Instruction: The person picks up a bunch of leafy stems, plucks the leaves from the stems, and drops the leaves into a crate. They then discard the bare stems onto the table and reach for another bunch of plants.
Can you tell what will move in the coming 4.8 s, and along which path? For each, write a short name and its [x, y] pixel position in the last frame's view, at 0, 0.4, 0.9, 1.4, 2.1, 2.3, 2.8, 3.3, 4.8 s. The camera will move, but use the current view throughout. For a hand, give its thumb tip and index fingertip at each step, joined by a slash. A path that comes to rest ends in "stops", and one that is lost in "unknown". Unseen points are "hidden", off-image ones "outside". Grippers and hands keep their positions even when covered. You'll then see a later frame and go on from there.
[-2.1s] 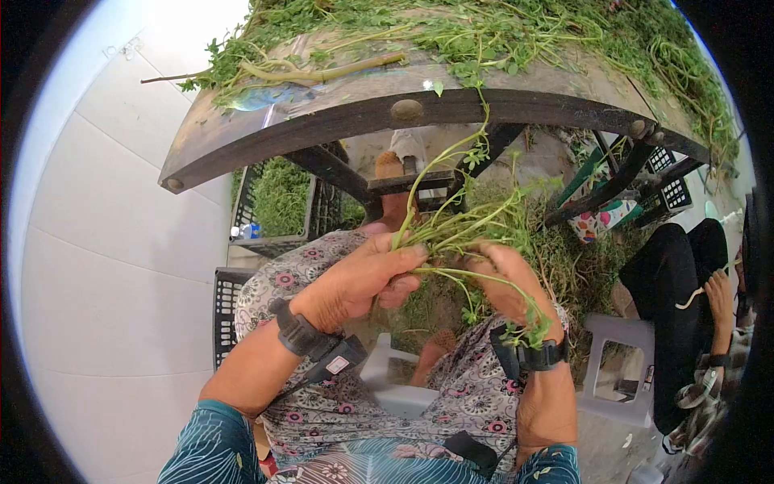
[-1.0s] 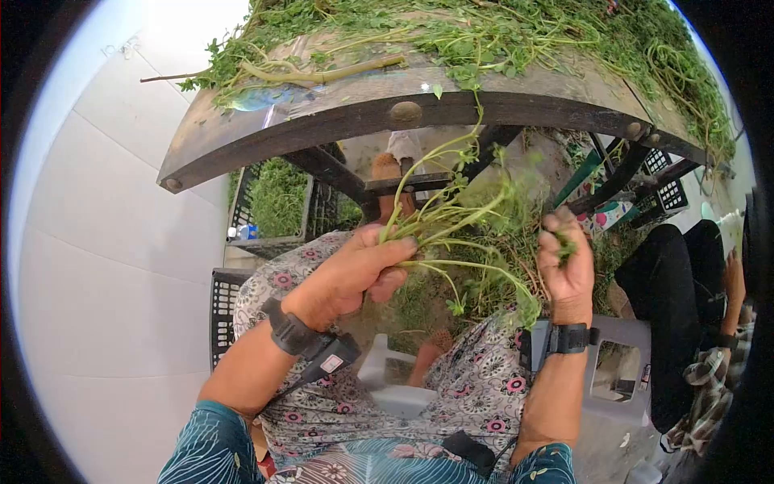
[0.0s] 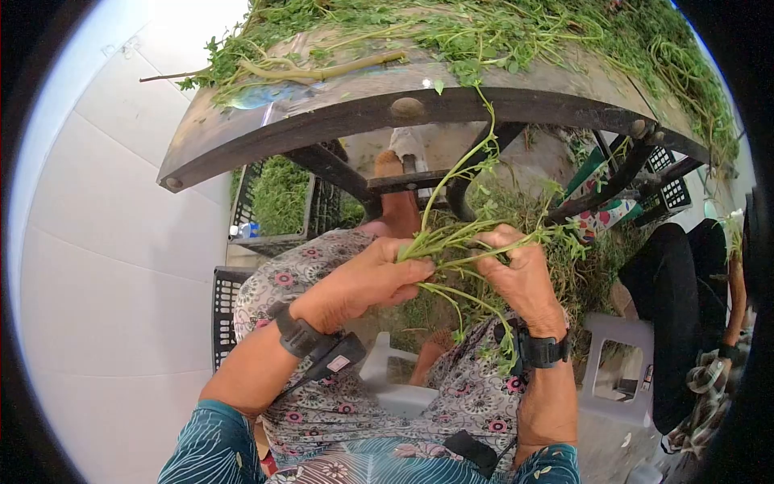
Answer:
bunch of leafy green stems: [444, 242] [444, 241] [439, 233] [432, 232] [423, 221] [430, 219] [412, 211] stops
left hand: [433, 267]/[434, 276] [439, 263]/[435, 277] [422, 251]/[418, 256] [422, 249]/[422, 262] [421, 238]/[426, 245] [432, 238]/[438, 242] [412, 230]/[412, 239] [406, 222]/[405, 234] [408, 225]/[407, 238]
right hand: [483, 261]/[480, 246] [475, 241]/[470, 237] [498, 254]/[487, 246] [509, 244]/[508, 237] [474, 257]/[472, 253] [485, 243]/[476, 247] [582, 223]/[579, 215] [501, 257]/[494, 243] [489, 271]/[485, 274]

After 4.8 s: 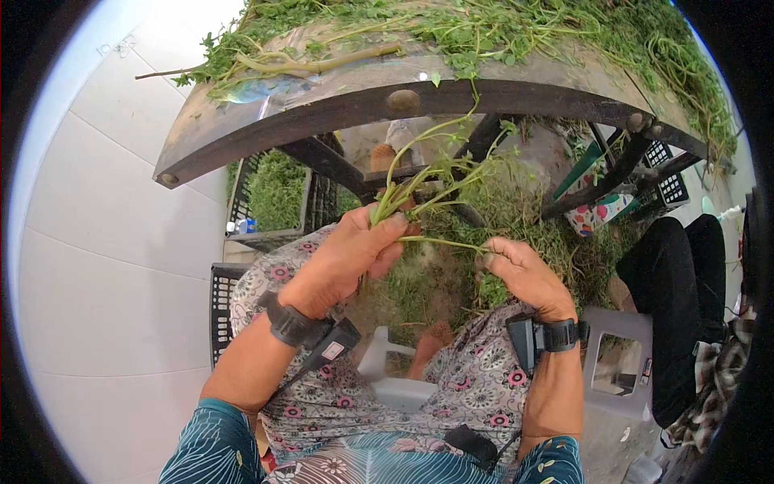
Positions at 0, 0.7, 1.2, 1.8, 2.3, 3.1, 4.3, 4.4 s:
bunch of leafy green stems: [409, 198] [443, 214] [436, 220] [445, 242] [451, 245] [452, 260] [444, 268] [451, 267]
left hand: [407, 217]/[406, 230] [442, 241]/[448, 239] [420, 252]/[427, 248] [437, 267]/[436, 273] [437, 275]/[450, 267] [446, 288]/[450, 282] [446, 292]/[438, 289] [444, 292]/[438, 289]
right hand: [488, 262]/[484, 266] [504, 218]/[495, 223] [595, 217]/[588, 216] [491, 246]/[489, 226] [550, 211]/[545, 204] [490, 233]/[491, 225] [478, 244]/[475, 219] [501, 222]/[502, 202]

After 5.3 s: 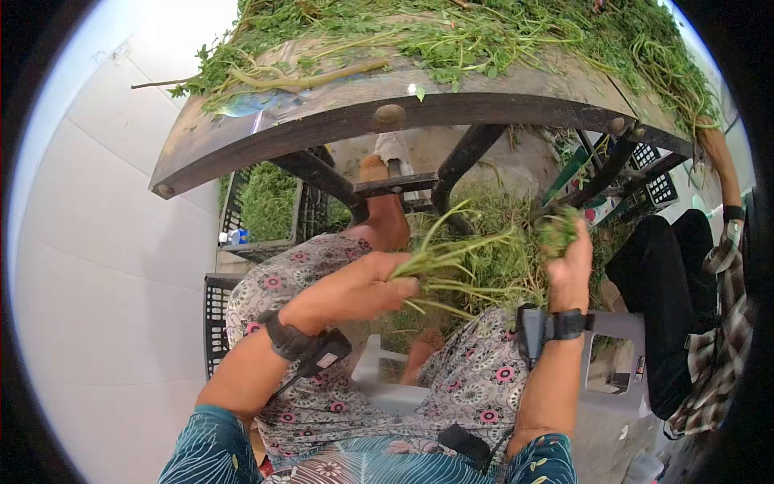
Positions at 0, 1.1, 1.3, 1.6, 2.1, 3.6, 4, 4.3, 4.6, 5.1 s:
bunch of leafy green stems: [433, 259] [415, 227] [413, 226] [415, 227] [417, 231] [414, 227] [401, 225] [392, 210] [394, 213] [370, 211]
left hand: [424, 286]/[432, 281] [414, 249]/[420, 240] [408, 247]/[411, 252] [412, 248]/[420, 239] [415, 254]/[421, 239] [416, 248]/[421, 244] [394, 241]/[400, 244] [396, 235]/[388, 250] [397, 240]/[389, 255] [386, 236]/[390, 247]
right hand: [574, 213]/[561, 208] [520, 238]/[521, 216] [511, 241]/[513, 220] [490, 248]/[494, 230] [552, 221]/[549, 205] [504, 229]/[499, 223] [549, 217]/[544, 215] [529, 219]/[521, 218] [489, 232]/[473, 231] [391, 231]/[401, 221]

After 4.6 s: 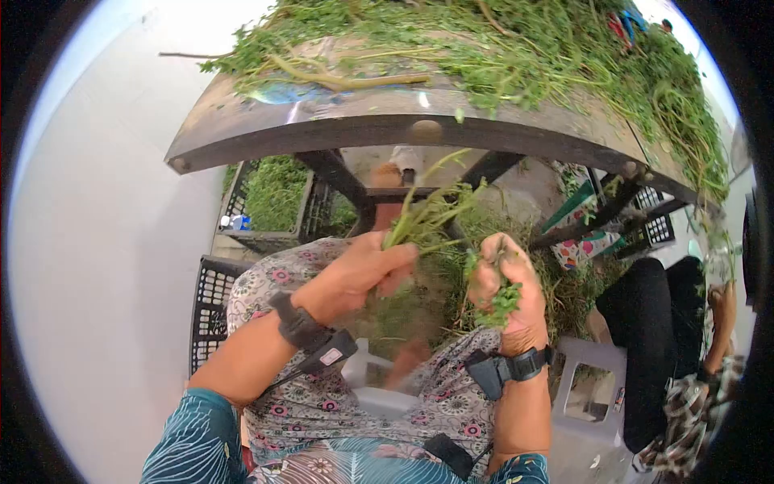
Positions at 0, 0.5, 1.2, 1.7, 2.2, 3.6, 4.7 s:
bunch of leafy green stems: [415, 224] [391, 219] [409, 237] [329, 231] [298, 308] [374, 283] [403, 304]
left hand: [414, 250]/[404, 264] [404, 245]/[406, 256] [416, 267]/[410, 279] [338, 279]/[339, 288] [299, 340]/[302, 348] [365, 343]/[357, 292] [325, 312]/[332, 300]
right hand: [505, 255]/[489, 252] [410, 241]/[419, 233] [520, 199]/[501, 205] [485, 242]/[476, 248] [409, 283]/[408, 283] [352, 322]/[352, 315] [425, 312]/[403, 332]

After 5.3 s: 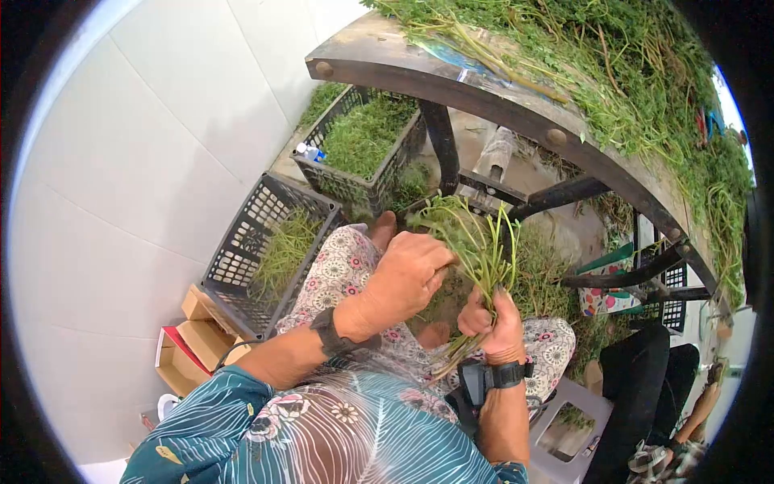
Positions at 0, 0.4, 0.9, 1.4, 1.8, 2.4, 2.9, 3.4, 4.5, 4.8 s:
bunch of leafy green stems: [487, 269] [481, 271] [462, 272] [472, 280] [474, 277] [491, 277] [452, 275] [467, 277] [452, 281] [454, 282]
left hand: [442, 270]/[448, 256] [433, 268]/[434, 263] [417, 244]/[421, 244] [395, 228]/[407, 224] [424, 263]/[428, 266] [421, 274]/[411, 291] [385, 222]/[383, 222] [402, 224]/[404, 230] [408, 276]/[415, 267] [413, 278]/[413, 277]
right hand: [500, 284]/[476, 295] [490, 286]/[472, 298] [463, 285]/[454, 298] [478, 295]/[467, 296] [485, 289]/[471, 293] [502, 280]/[487, 283] [462, 295]/[460, 304] [472, 291]/[469, 305] [455, 302]/[455, 306] [457, 303]/[454, 307]

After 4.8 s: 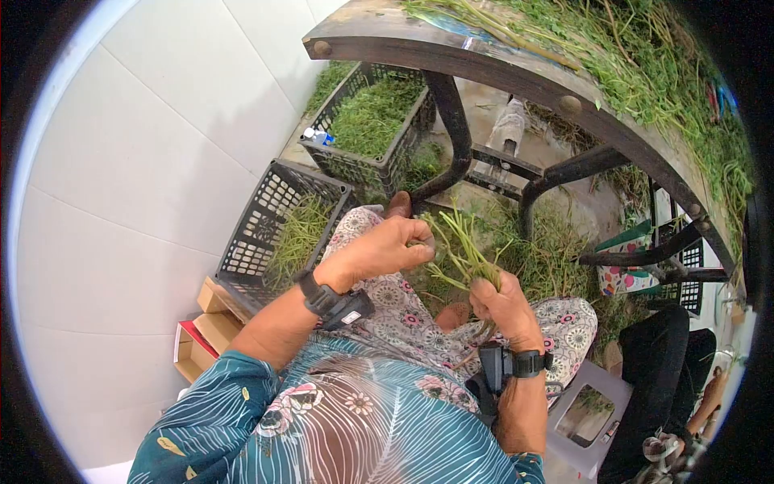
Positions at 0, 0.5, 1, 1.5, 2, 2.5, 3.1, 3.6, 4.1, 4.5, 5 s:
bunch of leafy green stems: [472, 260] [472, 256] [488, 247] [479, 254] [474, 254] [497, 264] [488, 267] [493, 267] [500, 266] [510, 263] [480, 271]
left hand: [428, 257]/[428, 256] [436, 237]/[430, 245] [403, 196]/[409, 200] [435, 260]/[444, 255] [433, 252]/[434, 255] [383, 204]/[392, 198] [422, 222]/[432, 212] [425, 242]/[428, 232] [427, 226]/[435, 233] [417, 252]/[422, 248] [392, 197]/[395, 201]
right hand: [475, 282]/[472, 286] [477, 280]/[473, 285] [486, 268]/[490, 276] [479, 270]/[484, 281] [476, 275]/[476, 277] [506, 282]/[495, 286] [497, 289]/[492, 294] [506, 286]/[495, 292] [511, 281]/[499, 282] [524, 274]/[506, 276] [494, 299]/[486, 290]

